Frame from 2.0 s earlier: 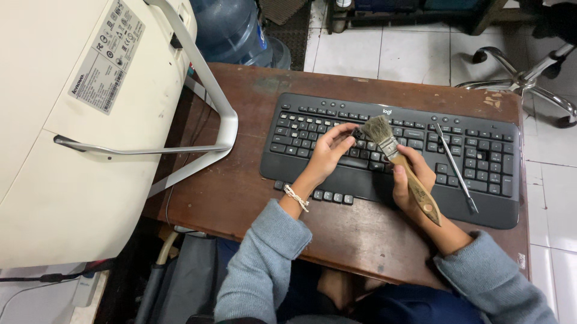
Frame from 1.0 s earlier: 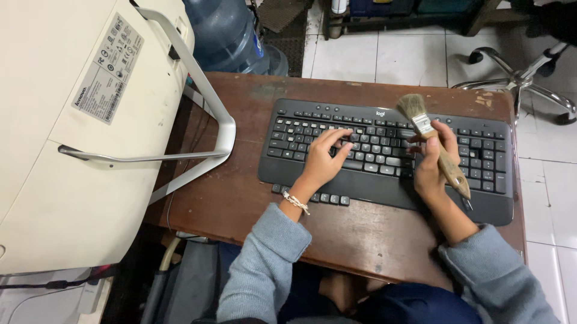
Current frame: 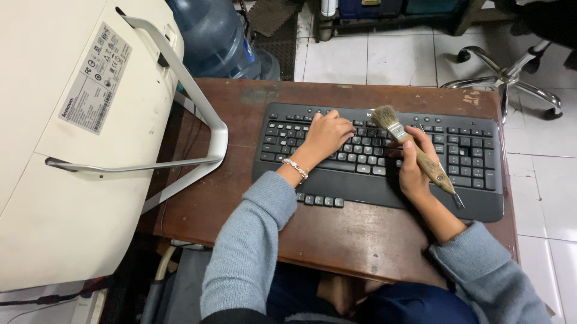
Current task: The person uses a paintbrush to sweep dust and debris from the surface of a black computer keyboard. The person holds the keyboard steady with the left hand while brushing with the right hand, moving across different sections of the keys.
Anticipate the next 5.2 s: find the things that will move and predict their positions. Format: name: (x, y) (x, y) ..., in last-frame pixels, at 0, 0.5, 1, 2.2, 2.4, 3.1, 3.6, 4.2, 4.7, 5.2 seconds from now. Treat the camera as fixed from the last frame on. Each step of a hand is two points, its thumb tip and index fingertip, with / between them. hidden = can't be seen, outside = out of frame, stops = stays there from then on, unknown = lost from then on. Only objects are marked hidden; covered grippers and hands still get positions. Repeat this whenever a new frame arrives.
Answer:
wooden-handled paintbrush: (414, 148) (412, 150) (409, 151) (404, 152) (405, 152) (402, 153) (374, 175) (383, 179) (381, 179) (382, 175)
black keycap: (352, 130) (349, 128) (348, 129) (341, 133) (340, 133) (340, 133) hidden hidden hidden hidden
black keycap: (339, 203) (339, 203) (339, 203) (339, 203) (339, 203) (352, 182) (333, 140) (337, 142) (341, 145) (343, 143)
left hand: (353, 135)/(350, 131) (349, 136)/(355, 126) (350, 135)/(353, 133) (348, 161)/(352, 141) (348, 212)/(348, 189) (352, 188)/(354, 174) (339, 145)/(339, 130) (340, 148)/(340, 135) (344, 151)/(344, 136) (346, 148)/(344, 134)
right hand: (410, 140)/(408, 128) (406, 141)/(406, 130) (404, 142)/(402, 130) (400, 143)/(398, 130) (400, 143)/(398, 130) (396, 145)/(396, 131) (360, 171)/(362, 154) (371, 173)/(369, 158) (370, 173)/(369, 157) (375, 170)/(374, 154)

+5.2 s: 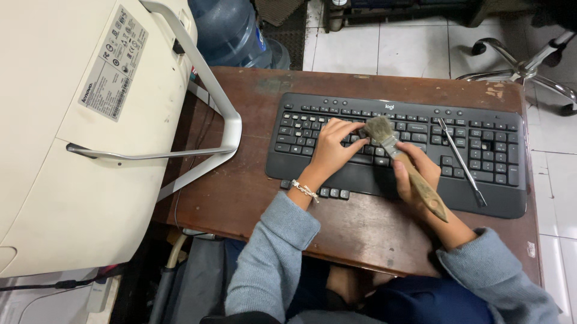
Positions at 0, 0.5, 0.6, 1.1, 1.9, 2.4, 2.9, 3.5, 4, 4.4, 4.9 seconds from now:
wooden-handled paintbrush: (406, 167) (404, 168) (403, 177) (411, 170) (414, 162) (407, 166) (403, 179) (416, 164) (405, 179) (411, 170) (414, 165)
left hand: (367, 138)/(365, 124) (367, 137)/(368, 123) (365, 139)/(367, 123) (368, 136)/(371, 121) (362, 130)/(370, 121) (359, 128)/(365, 115) (361, 129)/(365, 115) (363, 132)/(365, 118) (360, 130)/(362, 119) (366, 137)/(368, 124) (367, 138)/(370, 125)
right hand: (399, 161)/(398, 144) (397, 165)/(396, 147) (392, 171)/(388, 155) (404, 166)/(402, 147) (410, 158)/(410, 142) (401, 162)/(402, 144) (395, 178)/(395, 157) (412, 158)/(411, 142) (398, 178)/(397, 156) (408, 170)/(409, 150) (414, 164)/(416, 145)

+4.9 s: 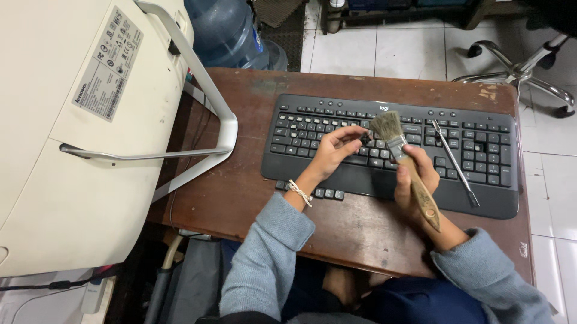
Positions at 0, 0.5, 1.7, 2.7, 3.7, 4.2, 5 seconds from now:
wooden-handled paintbrush: (407, 167) (405, 180) (418, 162) (418, 162) (415, 165) (411, 165) (404, 168)
black keycap: (365, 139) (355, 126) (348, 123) (349, 124) hidden hidden (337, 126)
black keycap: (339, 194) (339, 194) (339, 194) (339, 194) (339, 194) (339, 194) (349, 178)
left hand: (360, 140)/(364, 127) (353, 130)/(353, 118) (352, 126)/(355, 121) (352, 128)/(353, 126) (357, 132)/(357, 128) (351, 156)/(349, 138) (354, 183)/(355, 169)
right hand: (407, 166)/(409, 148) (396, 176)/(392, 156) (412, 154)/(410, 140) (411, 154)/(409, 140) (408, 156)/(406, 141) (402, 156)/(400, 143) (397, 160)/(395, 145)

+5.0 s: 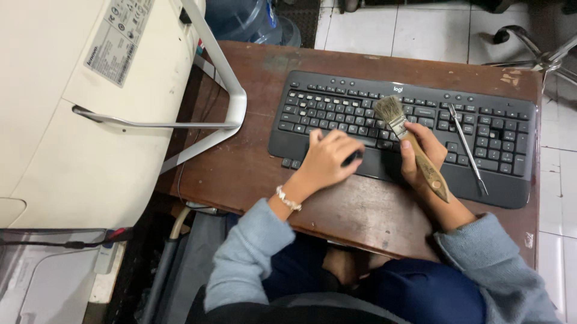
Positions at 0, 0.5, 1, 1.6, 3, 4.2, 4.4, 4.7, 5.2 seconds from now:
wooden-handled paintbrush: (412, 148) (396, 157) (408, 149) (403, 159) (410, 149) (411, 149) (412, 152) (410, 157) (410, 152)
black keycap: (355, 156) (354, 111) (362, 112) (357, 119) (368, 109) (370, 113) (370, 111) (369, 109) (369, 113)
left hand: (360, 162)/(363, 148) (363, 120)/(367, 101) (365, 120)/(366, 94) (361, 125)/(366, 99) (365, 112)/(373, 99) (367, 118)/(372, 103) (366, 114)/(372, 100) (366, 113)/(370, 100) (366, 117)/(373, 108)
right hand: (406, 140)/(406, 124) (387, 155)/(383, 134) (402, 145)/(400, 125) (392, 154)/(387, 136) (406, 146)/(407, 127) (407, 146)/(407, 126) (406, 145)/(405, 127) (403, 151)/(401, 133) (407, 152)/(406, 130)

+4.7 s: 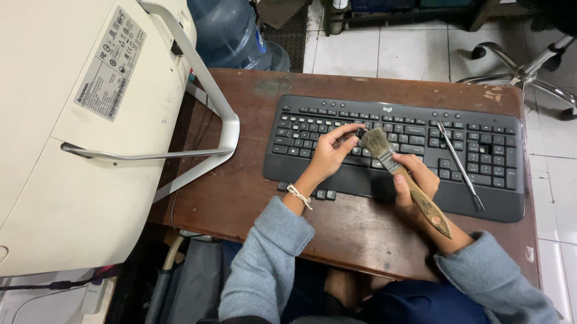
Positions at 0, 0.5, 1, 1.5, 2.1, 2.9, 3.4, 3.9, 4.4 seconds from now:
black keycap: (361, 133) (361, 138) (348, 121) stops
left hand: (357, 137)/(361, 124) (358, 141)/(364, 132) (349, 127)/(351, 117) (349, 126)/(353, 118) (344, 126)/(349, 121) stops

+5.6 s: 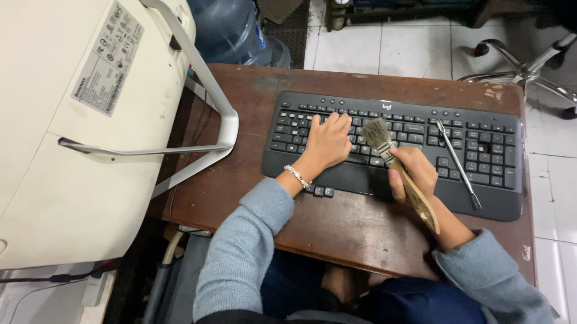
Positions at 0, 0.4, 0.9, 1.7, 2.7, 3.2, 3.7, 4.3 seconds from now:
wooden-handled paintbrush: (401, 173) (397, 170) (395, 172) (383, 184) (390, 180) (397, 171) stops
black keycap: (329, 192) (329, 192) (329, 192) (345, 140) (349, 140) (356, 140) stops
left hand: (347, 139)/(349, 122) (343, 131)/(349, 116) (324, 205)/(327, 186) (346, 149)/(350, 130) (350, 144)/(354, 131) (356, 147)/(358, 133) (354, 146)/(357, 133) (355, 146)/(354, 129)
right hand: (390, 172)/(390, 150) (388, 168)/(386, 148) (385, 169)/(382, 150) (373, 181)/(370, 161) (380, 180)/(377, 160) (390, 166)/(387, 147) (389, 171)/(386, 152) (393, 170)/(389, 152)

